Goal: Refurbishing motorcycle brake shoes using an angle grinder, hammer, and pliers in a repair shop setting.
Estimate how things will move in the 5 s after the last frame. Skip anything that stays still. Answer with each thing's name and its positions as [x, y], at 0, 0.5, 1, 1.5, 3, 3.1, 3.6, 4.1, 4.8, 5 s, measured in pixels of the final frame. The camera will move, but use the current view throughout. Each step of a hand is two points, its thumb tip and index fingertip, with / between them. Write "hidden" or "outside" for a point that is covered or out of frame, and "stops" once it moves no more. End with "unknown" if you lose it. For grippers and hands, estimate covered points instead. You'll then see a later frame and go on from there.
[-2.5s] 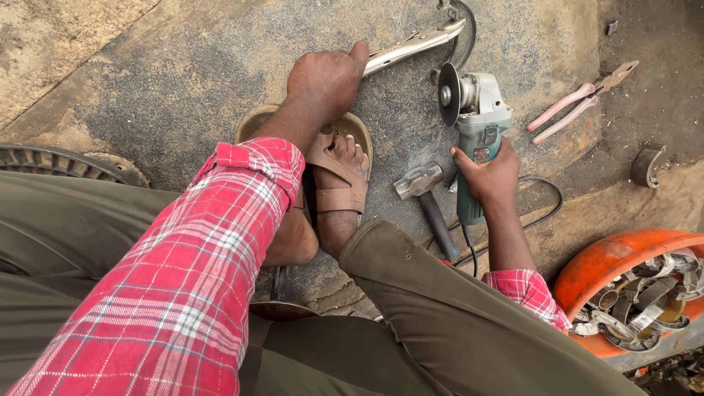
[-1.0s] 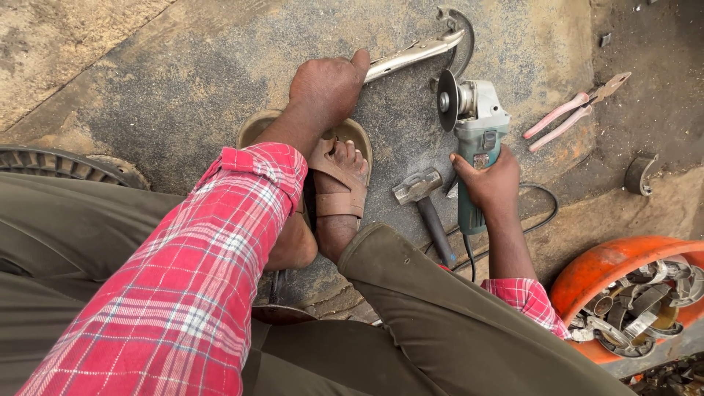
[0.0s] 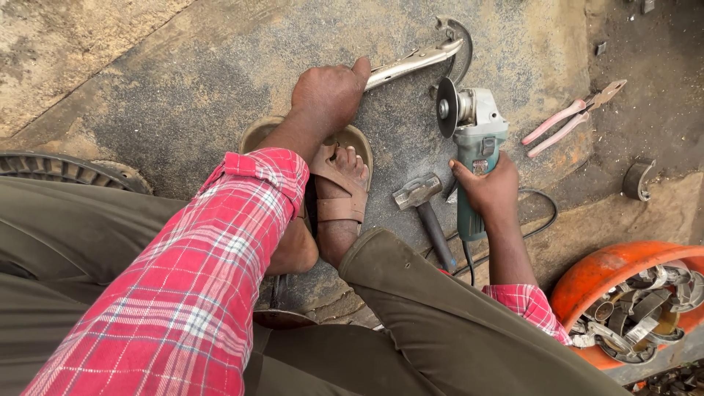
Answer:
teal angle grinder: [477, 153] [478, 148] [484, 147] [481, 145] [519, 178] [522, 173] [547, 136] [558, 120] stops
silver locking pliers: [401, 67] [401, 65] [408, 63] [406, 62] [429, 73] [429, 73] [429, 73] [395, 62] [396, 54] [358, 56]
curved metal brake shoe: [464, 51] [466, 46] [473, 44] [473, 45] [516, 62] stops
left hand: [348, 87]/[351, 71] [348, 87]/[351, 73] [351, 87]/[354, 72] [351, 86]/[351, 74] [386, 124]/[387, 76] [436, 202]/[439, 135] [493, 214]/[474, 176] [339, 81]/[335, 65] [369, 82]/[343, 70] [346, 79]/[333, 61]
right hand: [454, 163]/[475, 160] [454, 162]/[478, 158] [457, 162]/[478, 157] [455, 160]/[476, 156] [516, 187]/[497, 173] [512, 184]/[494, 169] [501, 145]/[514, 148] [519, 131]/[551, 143] [391, 197]/[405, 180] [407, 196]/[425, 180]

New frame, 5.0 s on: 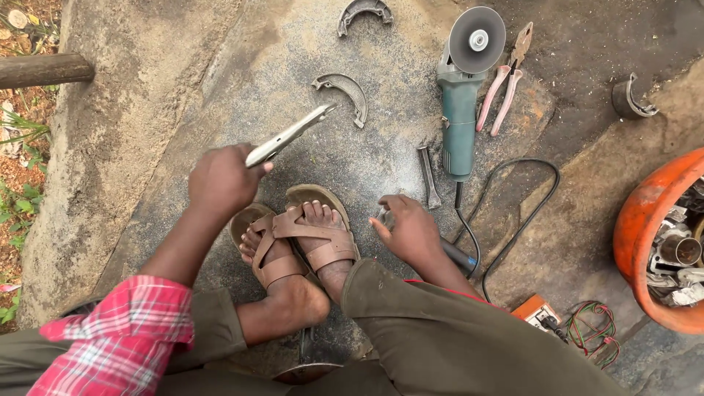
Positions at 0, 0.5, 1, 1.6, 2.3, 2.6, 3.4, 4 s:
silver locking pliers: [277, 143] [230, 139] stops
curved metal brake shoe: [350, 88] [350, 88] [334, 145] [340, 146] [341, 144] [338, 186] stops
dark steel chisel: [428, 177] [429, 161] [434, 163] [378, 141] [369, 143] [369, 142] [356, 127] [383, 122]
small sledge hammer: [442, 245] [442, 245] [442, 245] [442, 245] [442, 245] [442, 245] [442, 245] [420, 222]
left hand: [271, 163]/[263, 156] [308, 124]/[308, 85] [330, 157]/[314, 147] [334, 162]/[324, 145] [334, 163]/[322, 143] [366, 152]/[371, 112] [364, 141]/[362, 127] [384, 132]/[382, 118]
right hand: [372, 222]/[383, 202] [419, 179]/[440, 157] [424, 169]/[433, 158] [379, 151]/[380, 134] [367, 153]/[367, 135] [367, 150]/[366, 128] [400, 246]/[401, 227] [426, 235]/[444, 216]

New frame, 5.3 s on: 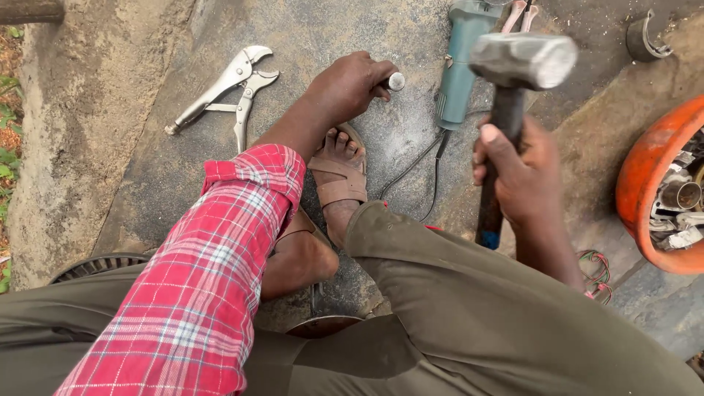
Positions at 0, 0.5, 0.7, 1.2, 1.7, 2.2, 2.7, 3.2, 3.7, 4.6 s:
dark steel chisel: [391, 81] [384, 87] [387, 83] [368, 52] [391, 67] [392, 72] [394, 71] [372, 63] [385, 89] [383, 62]
small sledge hammer: [508, 110] [511, 108] [638, 155] [471, 132] [449, 146] [457, 93] [449, 101] [447, 136] [474, 140] [433, 151]
left hand: [389, 91]/[393, 76] [383, 93]/[385, 81] [381, 92]/[379, 82] [380, 63]/[376, 54] [388, 77]/[386, 70] [389, 84]/[390, 72] [389, 84]/[388, 73] [379, 75]/[376, 64] [383, 95]/[390, 83] [390, 73]/[386, 61]
right hand: [486, 129]/[481, 130] [513, 136]/[484, 126] [684, 199]/[601, 143] [474, 142]/[450, 155] [452, 155]/[433, 171] [468, 96]/[441, 118] [445, 114]/[428, 141] [454, 141]/[434, 165] [486, 155]/[451, 163] [438, 154]/[419, 178]

